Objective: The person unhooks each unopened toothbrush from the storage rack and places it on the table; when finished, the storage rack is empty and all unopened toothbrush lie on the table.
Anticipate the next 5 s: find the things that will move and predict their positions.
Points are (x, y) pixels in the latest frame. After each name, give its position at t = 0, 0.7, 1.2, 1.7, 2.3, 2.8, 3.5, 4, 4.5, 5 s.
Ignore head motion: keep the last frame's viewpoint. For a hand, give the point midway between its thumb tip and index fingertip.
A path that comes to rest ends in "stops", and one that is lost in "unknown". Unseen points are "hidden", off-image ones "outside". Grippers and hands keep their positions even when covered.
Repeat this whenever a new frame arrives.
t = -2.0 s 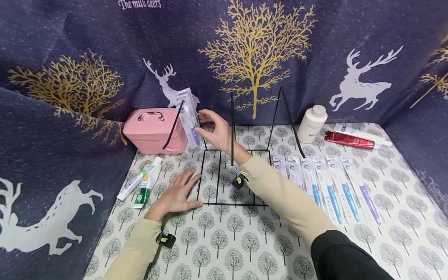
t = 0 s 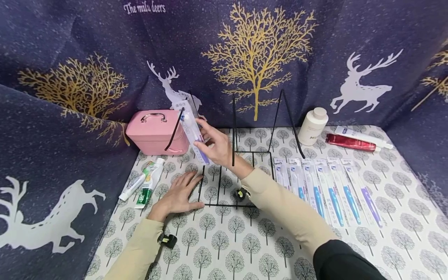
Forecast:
packaged purple toothbrush: (193, 135) (186, 160) (180, 178) (174, 194) (242, 179) (316, 164) (357, 172) (366, 185) (375, 190) (383, 191)
right hand: (195, 132) (189, 160) (184, 178) (181, 193) (246, 181) (320, 165) (361, 162) (366, 171) (372, 176) (380, 177)

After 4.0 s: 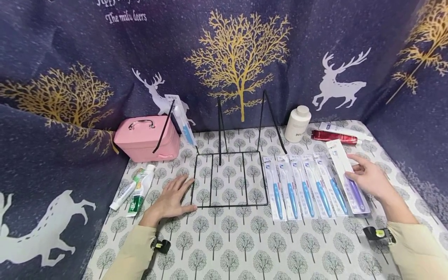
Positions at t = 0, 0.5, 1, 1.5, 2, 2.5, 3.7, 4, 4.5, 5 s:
packaged purple toothbrush: (347, 177) (357, 181) (364, 182) (366, 183) (365, 183) (361, 180) stops
right hand: (347, 164) (354, 168) (362, 169) (362, 170) (363, 175) (362, 171) (287, 165) (269, 163) (244, 159) (222, 147)

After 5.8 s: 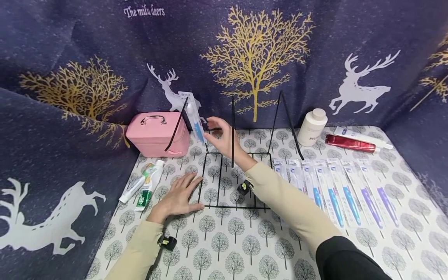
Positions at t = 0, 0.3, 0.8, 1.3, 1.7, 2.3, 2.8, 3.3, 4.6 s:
packaged blue toothbrush: (194, 119) (193, 118) (192, 115) (192, 118) (192, 121) (193, 125) (192, 133) (190, 141) (183, 166)
right hand: (204, 126) (199, 125) (196, 128) (197, 131) (198, 131) (200, 132) (199, 140) (198, 149) (194, 174)

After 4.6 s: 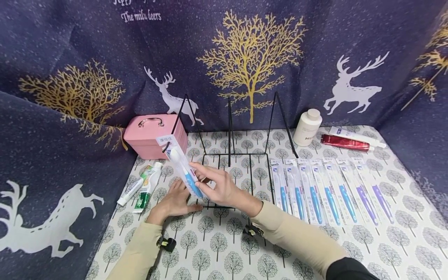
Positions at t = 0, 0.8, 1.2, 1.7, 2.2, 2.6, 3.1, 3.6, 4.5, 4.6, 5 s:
packaged blue toothbrush: (181, 166) (174, 177) (170, 185) (196, 178) (245, 165) (287, 156) (329, 148) (344, 148) (355, 155) (357, 157) (361, 165)
right hand: (192, 174) (187, 186) (186, 193) (213, 190) (257, 181) (297, 173) (335, 168) (351, 164) (367, 164) (368, 165) (372, 169)

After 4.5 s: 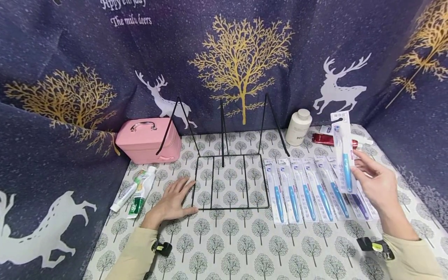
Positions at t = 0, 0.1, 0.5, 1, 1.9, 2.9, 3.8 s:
packaged blue toothbrush: (344, 152) (346, 154) (350, 162) (360, 173) (380, 184) (384, 185) (376, 174)
right hand: (355, 160) (356, 161) (360, 165) (371, 170) (398, 182) (401, 188) (382, 174)

